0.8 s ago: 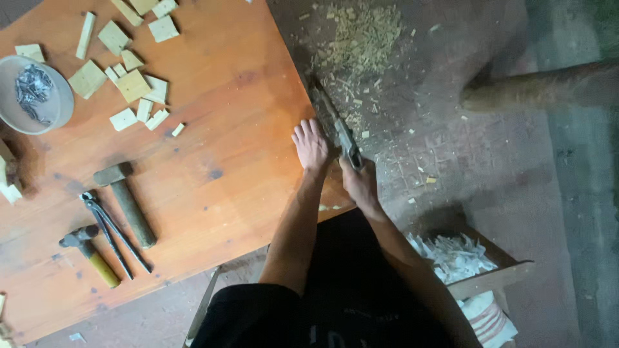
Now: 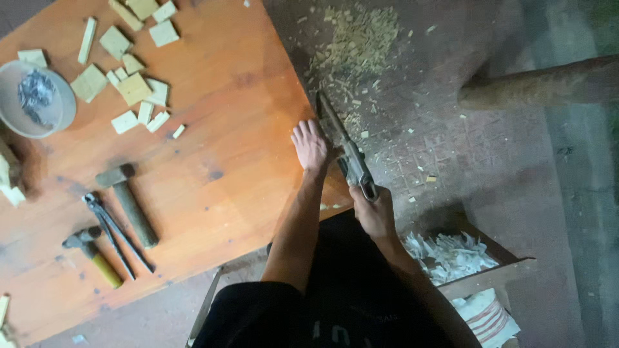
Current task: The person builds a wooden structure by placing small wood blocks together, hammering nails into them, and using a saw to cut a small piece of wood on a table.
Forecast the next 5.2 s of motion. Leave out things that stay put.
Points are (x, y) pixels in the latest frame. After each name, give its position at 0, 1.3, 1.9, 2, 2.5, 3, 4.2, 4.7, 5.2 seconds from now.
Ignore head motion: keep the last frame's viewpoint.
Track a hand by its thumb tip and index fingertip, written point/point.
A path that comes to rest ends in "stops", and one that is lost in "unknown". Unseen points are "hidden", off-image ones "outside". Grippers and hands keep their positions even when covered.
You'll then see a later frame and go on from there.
metal hacksaw: (346, 147) (345, 135) (343, 135) (339, 134) (339, 142) (345, 130) (356, 162) (339, 135) (337, 133)
right hand: (352, 186)/(354, 208) (350, 162)/(354, 179) (346, 156)/(348, 169) (341, 159)/(344, 171) (344, 178)/(350, 193) (350, 160)/(354, 176) (355, 196)/(361, 215) (340, 165)/(342, 178) (343, 166)/(345, 178)

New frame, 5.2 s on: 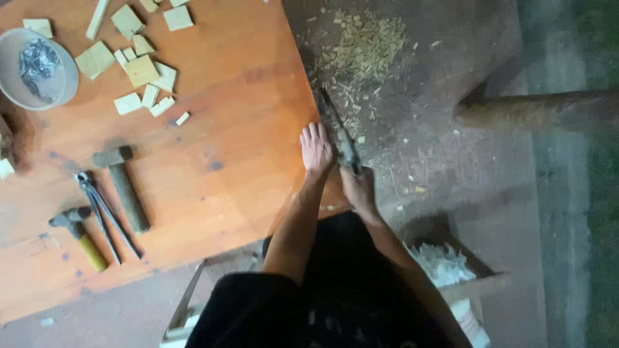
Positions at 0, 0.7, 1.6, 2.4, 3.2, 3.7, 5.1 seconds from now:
metal hacksaw: (341, 135) (342, 129) (338, 134) (349, 143) (352, 155) (353, 153) (378, 171)
left hand: (324, 143)/(320, 126) (324, 141)/(319, 120) (324, 142)/(319, 124) (326, 145)/(322, 127) (326, 147)/(322, 128) (324, 143)/(319, 125) (331, 132)/(327, 133)
right hand: (344, 167)/(345, 179) (343, 162)/(340, 173) (339, 162)/(343, 175) (346, 168)/(352, 188) (351, 185)/(353, 201) (354, 190)/(361, 209) (379, 207)/(384, 227)

